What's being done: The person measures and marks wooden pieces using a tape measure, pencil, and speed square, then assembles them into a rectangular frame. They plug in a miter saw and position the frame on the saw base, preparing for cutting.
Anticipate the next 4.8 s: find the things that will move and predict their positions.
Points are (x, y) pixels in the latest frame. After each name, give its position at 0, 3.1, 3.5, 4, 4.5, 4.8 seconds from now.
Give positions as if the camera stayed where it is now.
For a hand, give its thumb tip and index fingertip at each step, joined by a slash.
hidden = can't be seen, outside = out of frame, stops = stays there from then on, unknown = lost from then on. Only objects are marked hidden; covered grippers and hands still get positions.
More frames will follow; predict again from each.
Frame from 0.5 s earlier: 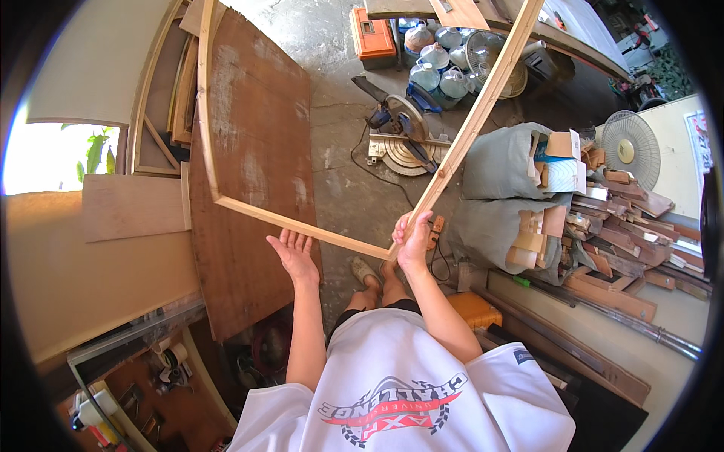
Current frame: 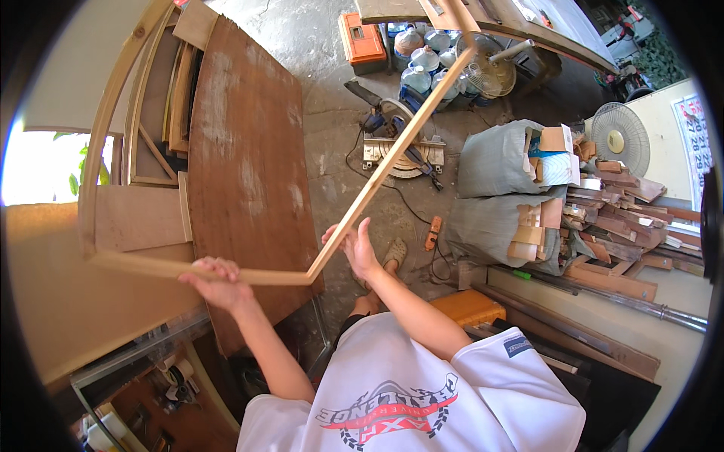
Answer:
rectangular wooden frame: (283, 278) (330, 147) (382, 165) (352, 199) (378, 198) (386, 195)
left hand: (177, 281)/(206, 267) (239, 242)/(232, 244) (239, 270)/(236, 267) (235, 277)/(237, 265) (296, 220)/(305, 217) (333, 215)/(331, 219)
right hand: (370, 221)/(340, 233) (405, 210)/(409, 205) (390, 179)/(384, 176) (405, 147)/(405, 138) (451, 125)/(448, 133) (415, 130)/(424, 139)

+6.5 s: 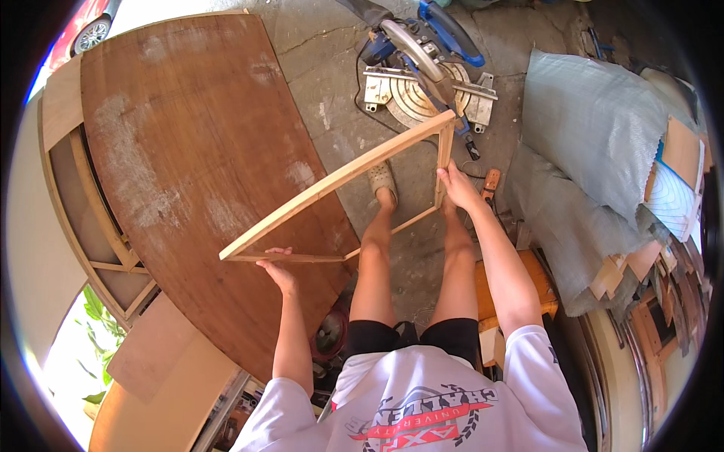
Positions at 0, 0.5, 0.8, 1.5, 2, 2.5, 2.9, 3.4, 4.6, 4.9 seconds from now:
rectangular wooden frame: (339, 176) (345, 161) (371, 151) (432, 106) (433, 87) (440, 85) (441, 81) (438, 80) stops
left hand: (255, 264)/(278, 252) (258, 226)/(284, 222) (279, 209)/(302, 213) (355, 140)/(360, 153) (365, 115)/(367, 129) (368, 105)/(366, 120) (391, 102)/(378, 111) (399, 111)/(406, 112) (381, 108)/(382, 117) (381, 110)/(381, 117)
right hand: (440, 169)/(445, 159) (445, 173)/(451, 173) (464, 190)/(469, 193) (496, 172)/(496, 181) (497, 151)/(495, 156) (498, 148)/(498, 158) (497, 147)/(497, 159) (499, 148)/(492, 161) (490, 155)/(484, 171) (491, 155)/(485, 171)

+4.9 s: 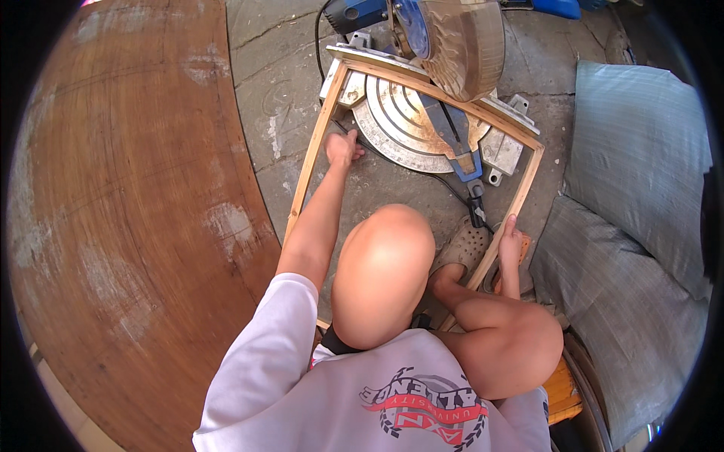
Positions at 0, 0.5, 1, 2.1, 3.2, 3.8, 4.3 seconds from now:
black power cord: (360, 144) (358, 159) (362, 176) (405, 174) stops
left hand: (354, 132)/(354, 143) (341, 136)/(343, 148) (318, 147)/(332, 147) (490, 115)/(494, 127) (485, 116)/(485, 126) stops
right hand: (513, 214)/(500, 236) (513, 213)/(503, 238) (512, 215)/(500, 239) (506, 213)/(491, 232) (495, 235)/(478, 241) (480, 260)/(470, 265) (483, 260)/(466, 271)

